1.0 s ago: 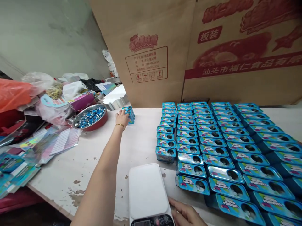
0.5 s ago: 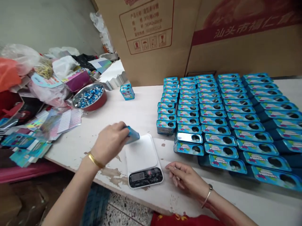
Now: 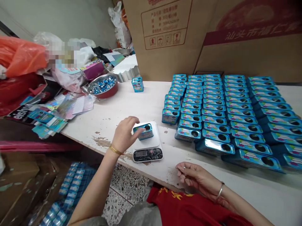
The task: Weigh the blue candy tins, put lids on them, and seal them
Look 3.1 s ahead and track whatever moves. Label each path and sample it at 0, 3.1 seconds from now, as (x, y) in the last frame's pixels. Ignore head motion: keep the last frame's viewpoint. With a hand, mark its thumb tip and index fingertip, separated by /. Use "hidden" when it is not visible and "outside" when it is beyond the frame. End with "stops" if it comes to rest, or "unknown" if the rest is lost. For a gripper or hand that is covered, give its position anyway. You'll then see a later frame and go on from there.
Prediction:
left hand: (143, 130)/(140, 125) (129, 148)/(125, 144)

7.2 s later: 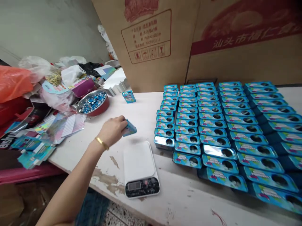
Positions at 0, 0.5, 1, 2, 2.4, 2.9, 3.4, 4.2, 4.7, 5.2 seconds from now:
blue candy tin: (128, 129) (137, 162) (141, 156) (142, 159) (141, 163) (135, 165) (137, 159) stops
handful of white candies: hidden hidden hidden (148, 189) (154, 180) (153, 180) (168, 190) (178, 195) (168, 197) (170, 195)
left hand: (128, 128)/(126, 129) (135, 169)/(131, 158) (118, 175)/(115, 169) (135, 174)/(130, 159) (136, 182)/(142, 183) (130, 177)/(134, 175) (134, 169)/(131, 156) (115, 172)/(116, 164) (160, 205)/(165, 193) (161, 197)/(167, 189)

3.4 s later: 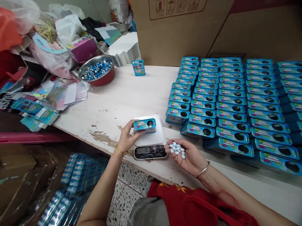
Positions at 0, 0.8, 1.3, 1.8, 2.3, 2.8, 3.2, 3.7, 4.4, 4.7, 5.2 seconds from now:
handful of white candies: (177, 149) (183, 155) (177, 154) (180, 152) (178, 149) (189, 154) (187, 160) (170, 138) (195, 168) stops
left hand: (144, 132)/(141, 121) (124, 134)/(125, 127) (171, 158)/(177, 149) (172, 153)/(179, 147) (159, 130)/(162, 130) (129, 121)/(130, 120) (128, 125)/(129, 123) (129, 126)/(130, 124) (143, 130)/(140, 114) (144, 133)/(144, 116) (128, 124)/(128, 115)
right hand: (173, 142)/(170, 142) (179, 149)/(175, 146) (173, 145)/(169, 142) (177, 143)/(173, 138) (176, 141)/(167, 136) (185, 146)/(176, 141) (180, 150)/(176, 148) (161, 127)/(156, 131) (186, 154)/(182, 160) (187, 156)/(181, 160) (187, 157)/(180, 157)

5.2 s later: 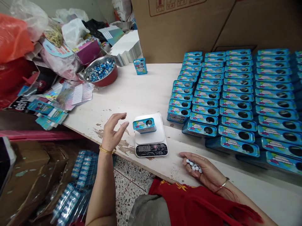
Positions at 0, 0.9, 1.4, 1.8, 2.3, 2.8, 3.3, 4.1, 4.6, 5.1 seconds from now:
blue candy tin: (144, 125) (162, 122) (174, 119) stops
blue candy tin: (140, 66) (140, 66) (140, 66) (140, 60) (141, 106) (149, 127) stops
handful of white candies: (194, 166) (193, 163) (192, 163) (192, 163) (192, 163) (194, 167) (197, 179) (188, 164) (193, 165) (193, 170)
left hand: (128, 123)/(128, 115) (162, 127)/(166, 116) (164, 93)/(160, 78) (144, 60)/(140, 56) (143, 107)/(142, 101) (160, 149)/(157, 141) (193, 180)/(194, 174) (168, 141)/(168, 141) (145, 126)/(147, 122) (152, 156)/(154, 154)

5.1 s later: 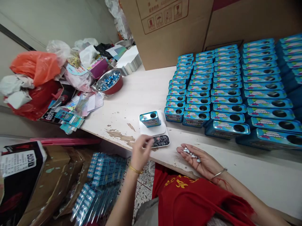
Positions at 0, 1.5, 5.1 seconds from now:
blue candy tin: (150, 119) (169, 119) (171, 116)
left hand: (152, 141)/(154, 140) (169, 124)/(171, 114) (147, 146)/(142, 138)
right hand: (185, 148)/(183, 145) (189, 145)/(184, 147) (172, 176)/(162, 164)

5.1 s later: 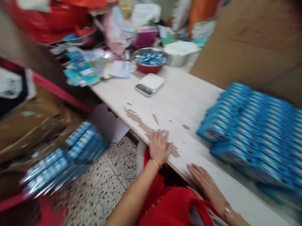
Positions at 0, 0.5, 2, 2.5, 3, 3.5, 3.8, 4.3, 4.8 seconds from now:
red metal bowl of blue lids: (151, 61) (151, 61) (141, 53) (140, 46) (171, 88) (171, 92) (172, 92) (183, 70) (183, 70)
left hand: (174, 145)/(171, 133) (176, 136)/(171, 125) (136, 61)/(135, 63) (126, 57)/(125, 55) (152, 92)/(151, 91) (151, 94)/(150, 94) (153, 92)/(151, 93) (170, 79)/(169, 79) (181, 86)/(178, 84)
right hand: (190, 186)/(187, 171) (195, 184)/(190, 162) unknown

